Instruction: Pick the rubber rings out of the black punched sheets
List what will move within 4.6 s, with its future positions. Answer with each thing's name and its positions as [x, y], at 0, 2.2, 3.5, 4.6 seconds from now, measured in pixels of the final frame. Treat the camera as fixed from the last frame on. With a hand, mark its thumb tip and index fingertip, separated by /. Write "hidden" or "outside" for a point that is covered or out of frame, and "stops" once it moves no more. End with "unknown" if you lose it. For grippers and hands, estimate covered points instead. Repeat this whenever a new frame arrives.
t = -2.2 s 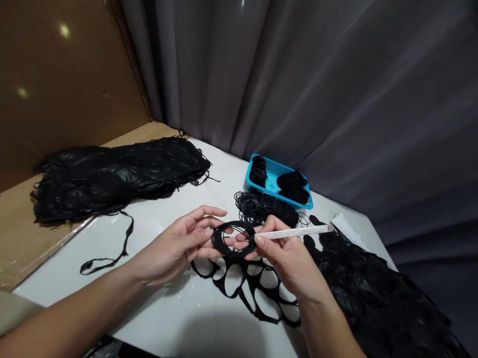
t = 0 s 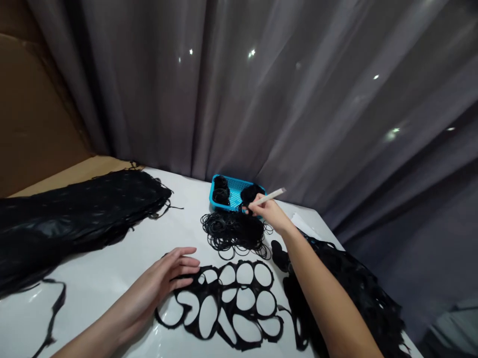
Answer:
white pen-shaped tool: [269, 197] [431, 279] outside hidden
black punched rubber sheet with rings: [75, 214] [80, 212] outside [223, 327]
left hand: [181, 246]/[194, 249] [97, 166]/[92, 175] [167, 329]/[133, 332] unknown
right hand: [249, 204]/[255, 205] [391, 259]/[385, 261] [369, 337]/outside unknown

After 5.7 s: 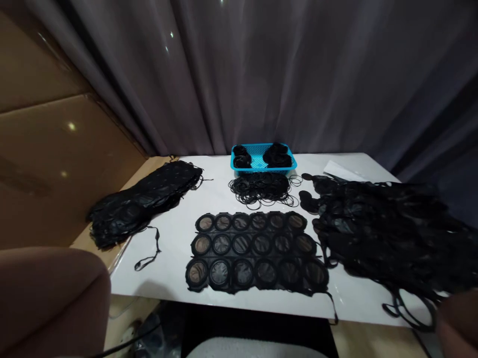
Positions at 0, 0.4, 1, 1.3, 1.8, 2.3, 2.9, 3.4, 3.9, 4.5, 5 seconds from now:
white pen-shaped tool: hidden [362, 197] [315, 207] [315, 207] [316, 208] [298, 231] [330, 240] [327, 239] [359, 256] [347, 271] [381, 264]

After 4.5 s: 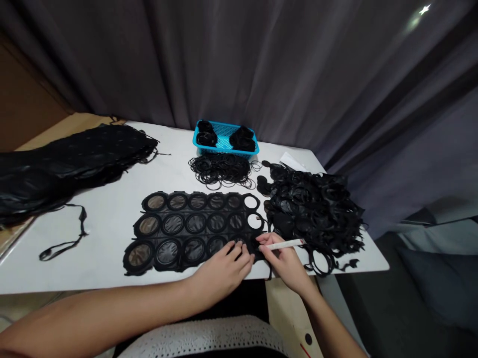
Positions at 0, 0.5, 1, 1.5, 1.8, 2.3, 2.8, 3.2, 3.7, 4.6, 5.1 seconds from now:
white pen-shaped tool: [284, 245] [307, 237] [264, 249] [261, 248] [255, 263] [254, 216] [253, 216] [250, 227] [251, 196] [248, 195] [238, 213]
left hand: [241, 274]/[253, 256] [240, 280]/[254, 258] [213, 291]/[231, 259] [221, 273]/[234, 261] [218, 275]/[235, 261] [231, 262]/[230, 233] [231, 262]/[231, 235] [231, 262]/[232, 235] [229, 254]/[229, 225] [223, 248]/[230, 221] [223, 248]/[230, 221]
right hand: [262, 244]/[265, 252] [293, 228]/[290, 225] [245, 248]/[243, 253] [243, 252]/[243, 257] [249, 247]/[243, 247] [238, 220]/[237, 224] [237, 222]/[238, 226] [235, 229]/[232, 231] [239, 196]/[238, 200] [233, 202]/[238, 207] [236, 203]/[233, 207]

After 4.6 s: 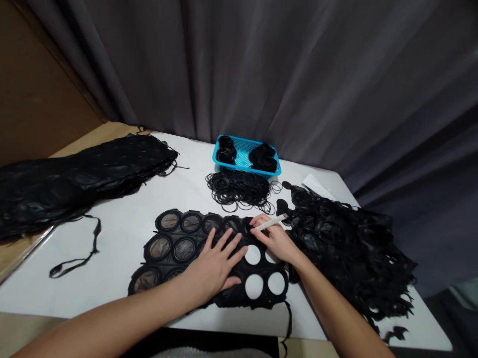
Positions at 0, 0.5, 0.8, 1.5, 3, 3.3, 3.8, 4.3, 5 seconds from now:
white pen-shaped tool: [270, 223] [256, 242] [295, 206] [247, 222] [250, 248] [249, 249] [284, 228] [257, 281] [249, 301]
left hand: [237, 282]/[247, 250] [237, 281]/[247, 250] [231, 283]/[242, 248] [225, 277]/[230, 245] [214, 299]/[228, 271] [214, 299]/[229, 272] [215, 301]/[228, 273] [205, 329]/[229, 306] [202, 324]/[229, 308]
right hand: [253, 229]/[258, 235] [256, 230]/[251, 232] [277, 203]/[276, 210] [231, 229]/[230, 232] [233, 258]/[235, 263] [232, 258]/[235, 264] [264, 224]/[261, 229] [234, 293]/[236, 301] [231, 304]/[229, 305]

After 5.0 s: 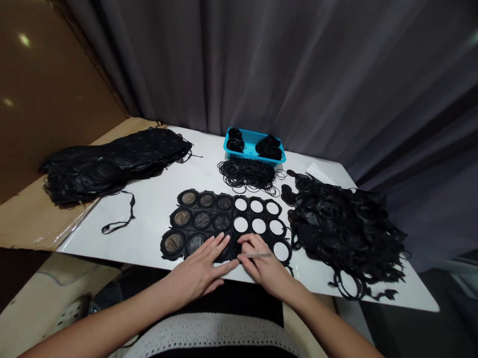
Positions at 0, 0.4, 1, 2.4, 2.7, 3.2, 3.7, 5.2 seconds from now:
white pen-shaped tool: [256, 256] [292, 210] [236, 215] [254, 183] [234, 197] [233, 201] [365, 192] [234, 198]
left hand: [217, 276]/[239, 261] [217, 277]/[239, 264] [209, 258]/[218, 236] [215, 241]/[219, 223] [213, 232]/[219, 212] [210, 230]/[219, 212] [211, 223]/[218, 210] [211, 231]/[220, 213]
right hand: [241, 258]/[240, 259] [273, 207]/[269, 212] [223, 222]/[226, 228] [239, 185]/[238, 190] [221, 202]/[221, 205] [223, 200]/[219, 202] [333, 192]/[332, 199] [220, 204]/[224, 208]

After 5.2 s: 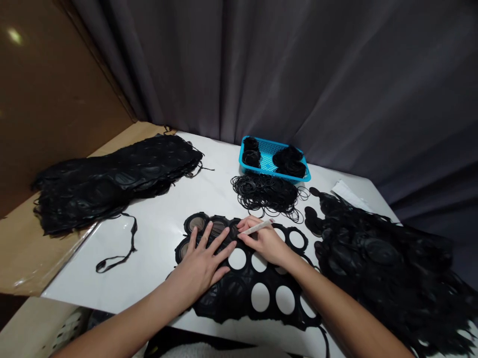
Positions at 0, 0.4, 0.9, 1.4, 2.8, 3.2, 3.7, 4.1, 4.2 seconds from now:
white pen-shaped tool: [255, 228] [278, 201] [232, 221] [232, 222] [210, 218] [208, 229] [208, 244] stops
left hand: [226, 264]/[236, 244] [225, 268]/[235, 243] [208, 265]/[212, 244] [207, 265]/[212, 244] [195, 268]/[197, 248] [195, 266]/[198, 248] [182, 292]/[190, 280] stops
right hand: [238, 235]/[243, 240] [261, 199]/[256, 202] [218, 232]/[219, 234] [218, 231]/[222, 235] [194, 230]/[197, 232] [203, 218]/[201, 224] [191, 255]/[191, 258] [187, 262]/[192, 263] [187, 262]/[192, 263]

